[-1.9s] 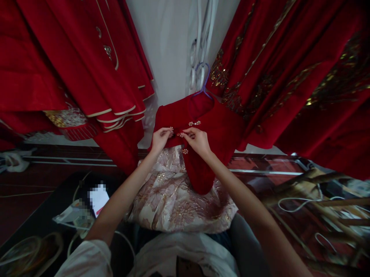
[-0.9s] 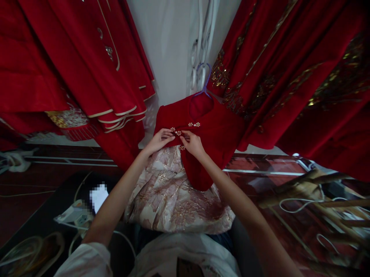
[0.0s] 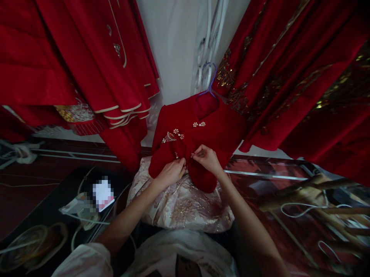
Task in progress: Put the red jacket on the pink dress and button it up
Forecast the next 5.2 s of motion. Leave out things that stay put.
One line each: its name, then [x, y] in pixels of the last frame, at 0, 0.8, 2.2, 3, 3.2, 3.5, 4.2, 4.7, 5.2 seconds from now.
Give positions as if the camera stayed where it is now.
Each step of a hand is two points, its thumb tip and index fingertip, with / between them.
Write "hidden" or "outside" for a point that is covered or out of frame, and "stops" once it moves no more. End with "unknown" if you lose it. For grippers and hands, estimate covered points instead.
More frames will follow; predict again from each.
left hand: [185, 168]/[187, 168] [178, 158]/[177, 154] [177, 155]/[174, 152] [179, 156]/[176, 155] [178, 155]/[175, 156] [176, 145]/[176, 139] [181, 132]/[182, 134] [202, 125]/[202, 123] [202, 124]/[202, 125]
right hand: [193, 155]/[197, 155] [183, 157]/[184, 157] [185, 156]/[182, 155] [201, 149]/[198, 148] [204, 147]/[201, 146] [207, 147]/[203, 145] [208, 146]/[205, 145] [210, 146]/[206, 144] [203, 108]/[203, 103]

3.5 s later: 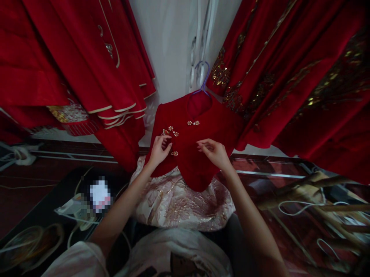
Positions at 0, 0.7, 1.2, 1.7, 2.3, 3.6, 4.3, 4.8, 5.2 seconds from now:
red jacket: [193, 138] [192, 138] [196, 139] [197, 139] [197, 110] [152, 143] stops
pink brocade dress: [177, 199] [177, 199] [177, 199] [177, 199] [177, 199] [182, 175] [181, 178] [185, 181] [184, 180]
left hand: [171, 144]/[170, 138] [175, 131]/[177, 133] [196, 124]/[197, 122] [197, 123]/[196, 124] [179, 104]/[177, 109] [167, 109]/[166, 113] [181, 130]/[180, 132] [198, 138]/[198, 140] [196, 141]/[197, 143]
right hand: [200, 145]/[197, 144] [201, 144]/[198, 143] [204, 144]/[200, 143] [195, 107]/[196, 102] [219, 108]/[228, 108] [236, 111]/[235, 118] [221, 131]/[220, 133] [245, 123]/[245, 124] [251, 120]/[249, 124]

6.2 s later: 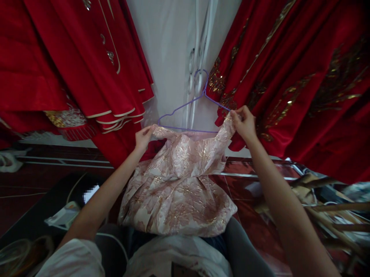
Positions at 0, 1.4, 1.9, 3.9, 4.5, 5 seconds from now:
red jacket: [151, 151] hidden [148, 126] hidden [168, 132] [179, 129]

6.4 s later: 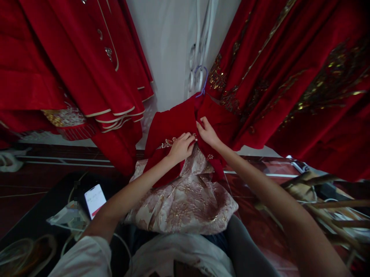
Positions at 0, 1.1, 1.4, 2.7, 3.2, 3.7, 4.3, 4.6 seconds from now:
red jacket: [188, 129] [192, 127] [193, 127] [193, 136] [191, 141] stops
left hand: [192, 143]/[195, 142] [194, 132]/[193, 131] [195, 133]/[195, 132] [187, 141]/[188, 136] [173, 145]/[167, 140] [170, 139]/[170, 137] stops
right hand: [195, 121]/[199, 125] [196, 129]/[196, 125] [197, 130]/[196, 124] [227, 154]/[223, 143] [202, 160]/[198, 155] [186, 155]/[185, 145] [176, 141]/[172, 137] [174, 138]/[172, 138]

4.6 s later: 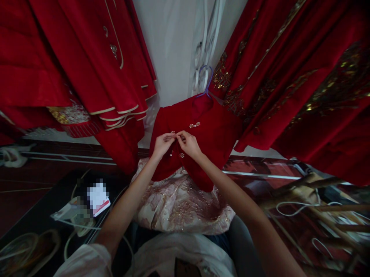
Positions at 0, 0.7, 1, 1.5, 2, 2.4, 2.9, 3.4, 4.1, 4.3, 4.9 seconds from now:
left hand: [176, 138]/[175, 136] [175, 136]/[175, 134] [176, 138]/[176, 136] [173, 142]/[172, 139] [179, 162]/[178, 157] [177, 161]/[178, 157] [179, 160]/[179, 157] [179, 158]/[181, 156] [181, 161]/[181, 158] stops
right hand: [178, 137]/[176, 138] [179, 135]/[177, 132] [179, 135]/[177, 133] [183, 142]/[184, 137] [184, 165]/[187, 158] [182, 160]/[185, 160] [183, 156]/[185, 157] [185, 155]/[185, 156] [186, 162]/[185, 157] stops

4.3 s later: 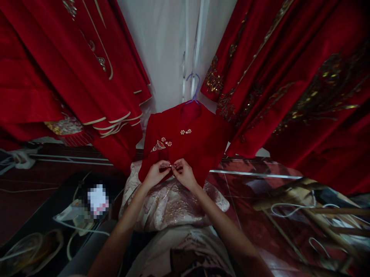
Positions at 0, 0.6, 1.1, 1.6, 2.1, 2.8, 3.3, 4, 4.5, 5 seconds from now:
red jacket: [185, 145] [179, 148] [187, 146] [189, 147] [188, 146] [189, 145] [189, 146] [190, 147] [188, 147] [191, 122]
left hand: [171, 169]/[171, 166] [168, 171]/[169, 168] [172, 167]/[172, 164] [175, 166]/[176, 166] [169, 142]/[172, 138] [173, 143]/[173, 141] [178, 138]/[181, 135] [191, 132]/[192, 132] [182, 129]/[182, 131] [166, 119]/[165, 118]
right hand: [174, 168]/[174, 165] [172, 170]/[174, 167] [176, 167]/[176, 163] [180, 167]/[179, 161] [179, 170]/[179, 168] [193, 162]/[192, 161] [191, 161]/[190, 161] [199, 139]/[200, 135] [187, 123]/[202, 121] [218, 118]/[221, 126]

